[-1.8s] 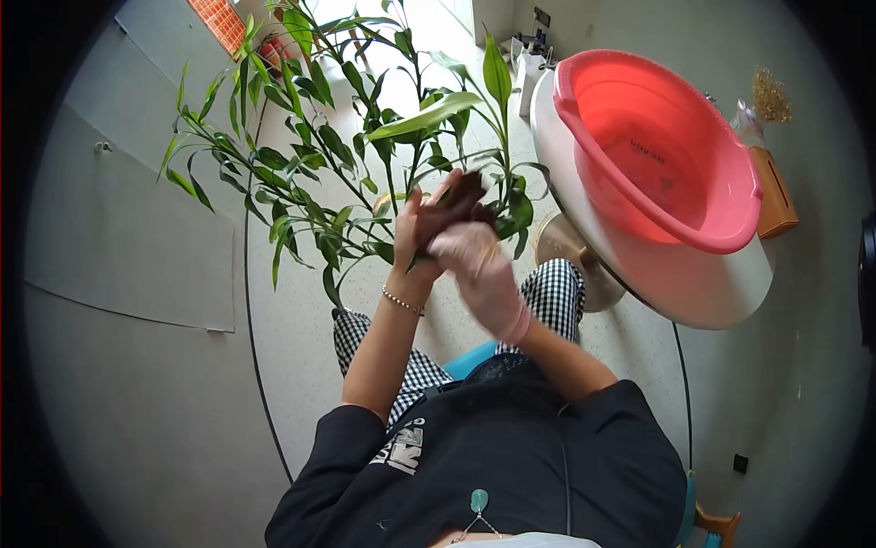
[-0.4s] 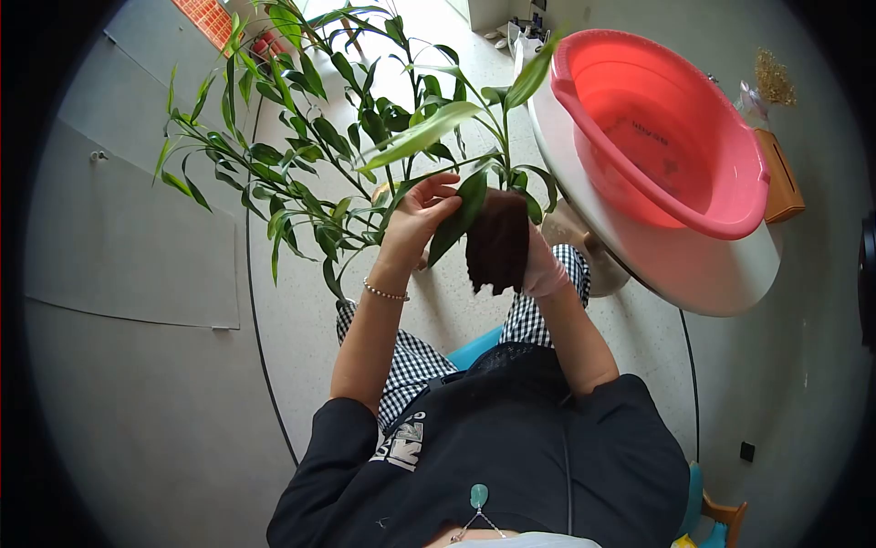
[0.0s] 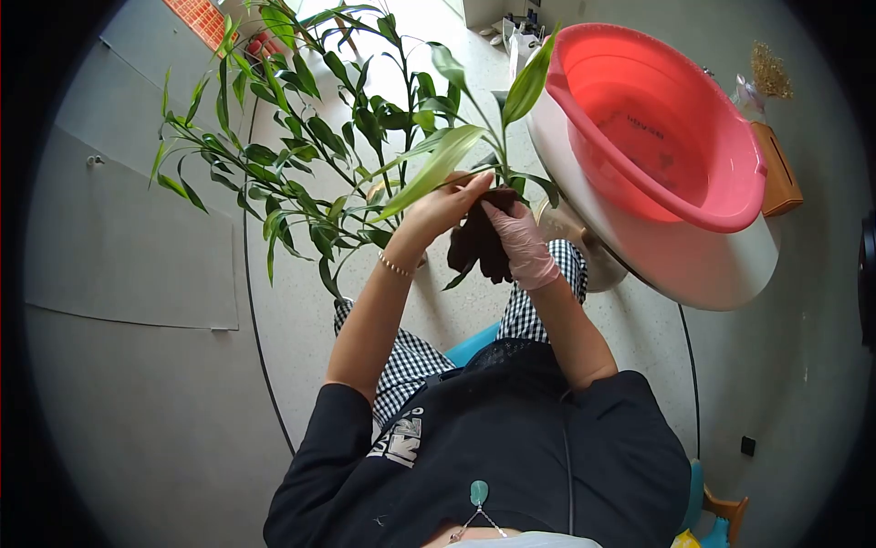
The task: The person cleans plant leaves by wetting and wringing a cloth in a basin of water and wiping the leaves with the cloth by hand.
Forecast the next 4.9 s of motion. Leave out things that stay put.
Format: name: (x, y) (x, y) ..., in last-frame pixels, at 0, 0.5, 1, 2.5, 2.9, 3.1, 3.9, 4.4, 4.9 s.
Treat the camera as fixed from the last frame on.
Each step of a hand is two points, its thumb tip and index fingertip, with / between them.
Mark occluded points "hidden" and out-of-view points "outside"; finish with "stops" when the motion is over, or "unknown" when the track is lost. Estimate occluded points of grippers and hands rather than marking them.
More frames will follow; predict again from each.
dark brown cloth: (478, 244) (437, 338) (473, 272) (506, 238) (508, 259) (503, 275) (458, 338) (554, 254) (570, 258)
left hand: (485, 178)/(482, 188) (486, 142)/(494, 164) (471, 235)/(435, 204) (498, 241)/(492, 258) (483, 194)/(503, 209) (480, 195)/(499, 200) (444, 145)/(455, 161) (451, 184)/(431, 185) (508, 197)/(498, 201)
right hand: (485, 200)/(478, 196) (439, 333)/(429, 319) (469, 262)/(455, 257) (512, 194)/(495, 214) (510, 220)/(500, 236) (503, 234)/(495, 246) (456, 312)/(452, 317) (569, 236)/(550, 213) (572, 228)/(565, 202)

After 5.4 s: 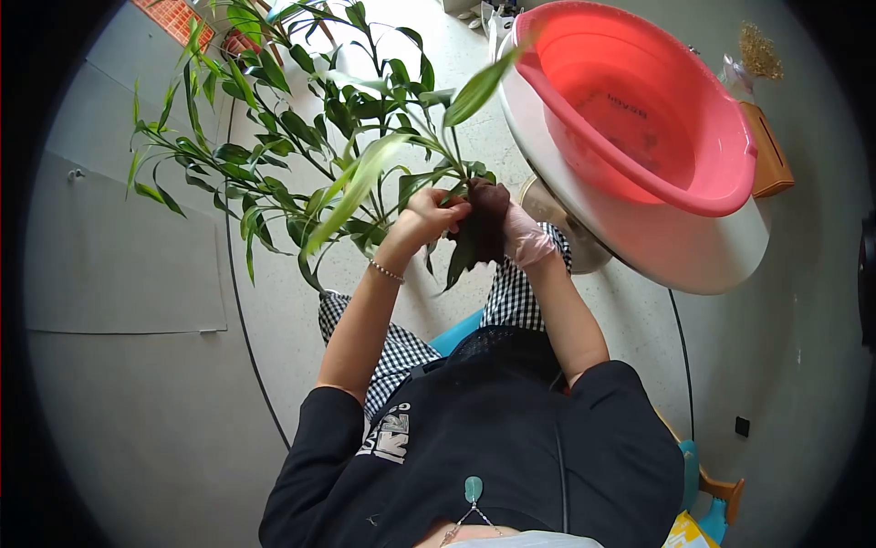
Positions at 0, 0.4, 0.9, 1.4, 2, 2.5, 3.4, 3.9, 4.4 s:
dark brown cloth: (483, 223) (485, 228) (483, 251) (472, 259) (484, 241) (477, 278) (458, 259) (504, 244) (445, 227)
left hand: (470, 208)/(462, 212) (472, 196)/(467, 217) (481, 201)/(483, 208) (465, 180)/(468, 193) (458, 191)/(457, 191) (457, 186)/(454, 184) (451, 183)/(447, 182) (383, 172)/(387, 175) (401, 205)/(411, 202)
right hand: (473, 202)/(471, 201) (472, 208)/(462, 203) (490, 225)/(477, 220) (472, 260)/(461, 264) (460, 238)/(457, 221) (459, 281)/(456, 278) (446, 253)/(441, 249) (475, 248)/(478, 227) (434, 200)/(429, 209)

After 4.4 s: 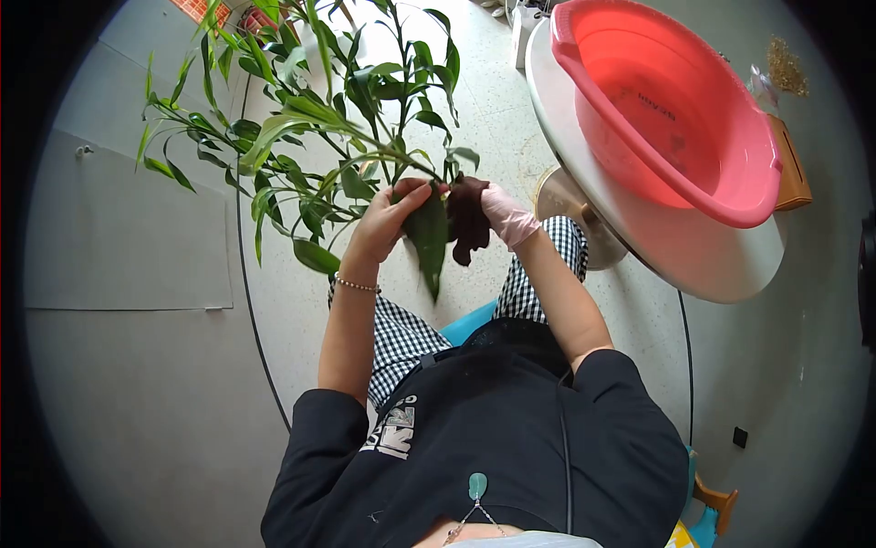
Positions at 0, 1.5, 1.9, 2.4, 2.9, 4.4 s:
dark brown cloth: (467, 215) (492, 231) (440, 258) (447, 258) (445, 253) (501, 209)
left hand: (425, 189)/(435, 187) (461, 228)/(468, 194) (412, 186)/(467, 179) (414, 189)/(464, 181) (408, 182)/(457, 173) (487, 194)/(498, 179)
right hand: (457, 186)/(451, 195) (490, 224)/(492, 208) (451, 269)/(451, 224) (448, 240)/(455, 200) (441, 244)/(454, 198) (510, 198)/(482, 187)

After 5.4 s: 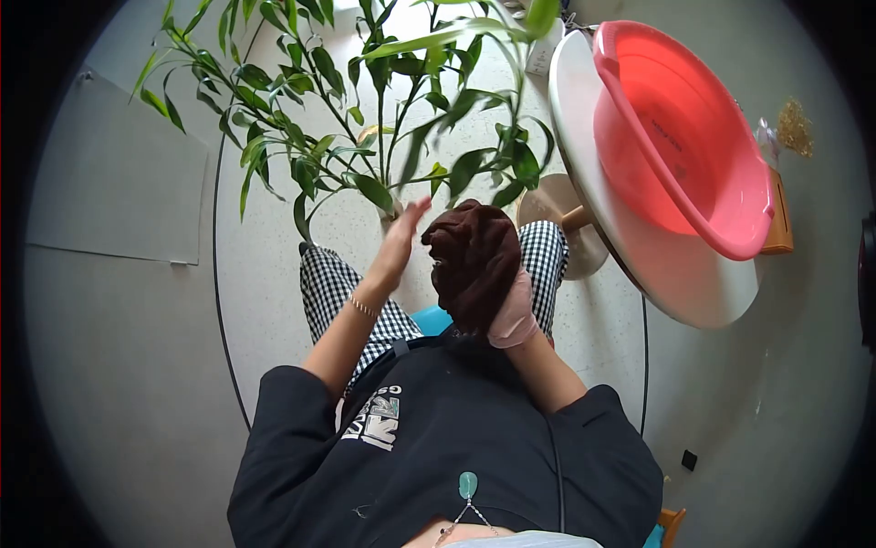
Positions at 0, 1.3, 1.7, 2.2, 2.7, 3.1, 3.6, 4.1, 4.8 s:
dark brown cloth: (474, 262) (563, 264) (536, 277) (492, 237) (480, 223) (486, 218) (489, 232) (505, 216) (487, 239)
left hand: (413, 204)/(431, 199) (492, 236)/(483, 225) (498, 220)/(491, 212) (482, 200)/(488, 184) (441, 179)/(490, 187) (448, 177)/(491, 187) (488, 215)/(494, 199) (508, 192)/(496, 170) (488, 169)/(495, 180)
right hand: (495, 242)/(467, 222) (603, 245)/(583, 229) (557, 255)/(538, 245) (491, 239)/(497, 225) (473, 230)/(476, 217) (476, 227)/(479, 216) (519, 191)/(502, 188) (522, 200)/(496, 190) (502, 203)/(486, 198)

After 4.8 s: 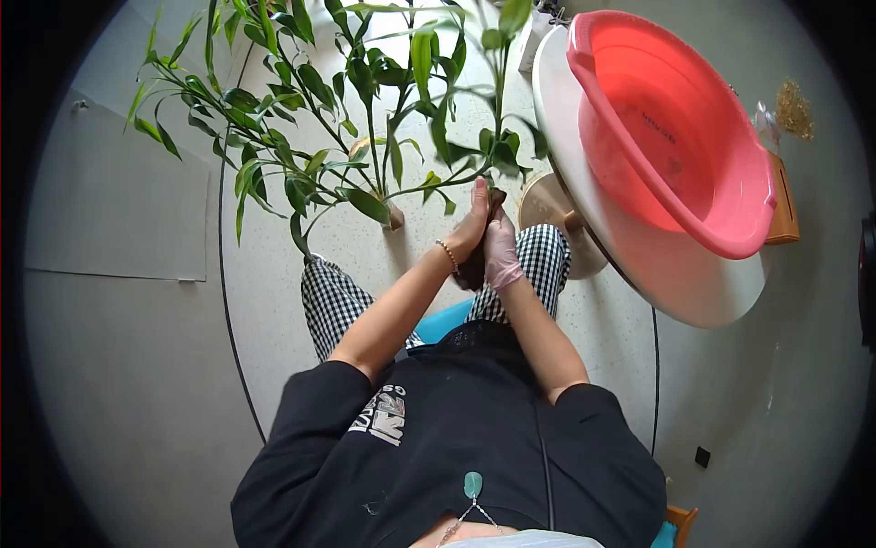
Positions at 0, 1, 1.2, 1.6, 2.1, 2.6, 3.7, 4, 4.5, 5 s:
dark brown cloth: (479, 247) (697, 125) (661, 124) (690, 129) (673, 162) (694, 119) hidden hidden hidden (446, 223)
left hand: (474, 177)/(485, 186) (445, 225)/(439, 216) (450, 231)/(445, 219) (498, 248)/(505, 239) (705, 129)/(693, 95) (728, 91)/(708, 74) (695, 89)/(704, 89) (697, 89)/(699, 93) (702, 88)/(701, 84) (456, 239)/(435, 211)
right hand: (492, 209)/(476, 205) (706, 81)/(697, 74) (646, 138)/(649, 127) (710, 74)/(705, 81) (698, 109)/(685, 96) (697, 118)/(688, 98) (664, 130)/(654, 124) (670, 138)/(668, 140) (680, 125)/(676, 102) (468, 217)/(462, 199)

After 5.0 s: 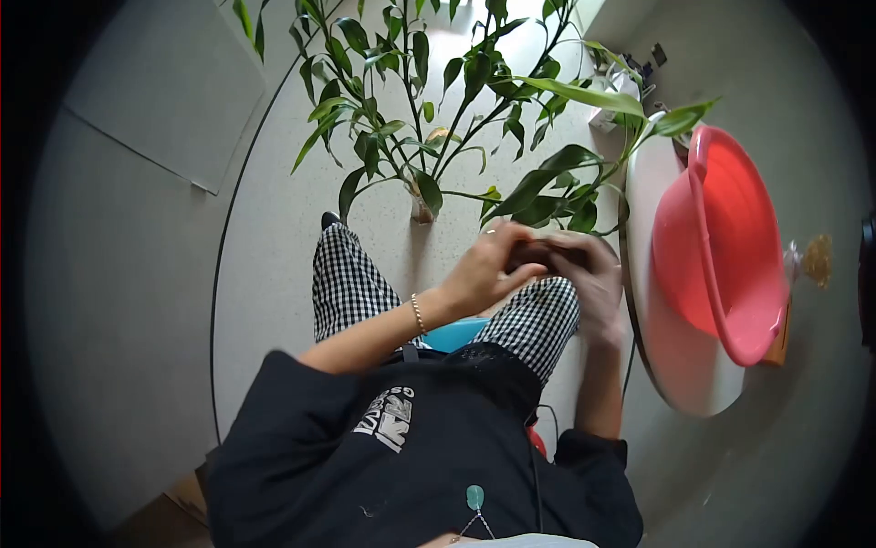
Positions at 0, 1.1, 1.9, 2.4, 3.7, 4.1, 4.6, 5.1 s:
dark brown cloth: (535, 255) (497, 265) (505, 274) (529, 292) (544, 236) (545, 228) (515, 252) (523, 242)
left hand: (540, 273)/(533, 240) (501, 262)/(503, 253) (466, 239)/(464, 225) (535, 223)/(531, 217) (509, 202)/(520, 201) (497, 221)/(497, 217) (521, 222)/(517, 225) (484, 220)/(478, 211)
right hand: (555, 257)/(557, 240) (484, 267)/(480, 260) (538, 275)/(529, 263) (562, 280)/(545, 260) (561, 221)/(554, 214) (563, 212)/(556, 204) (535, 237)/(535, 230) (536, 227)/(534, 222)

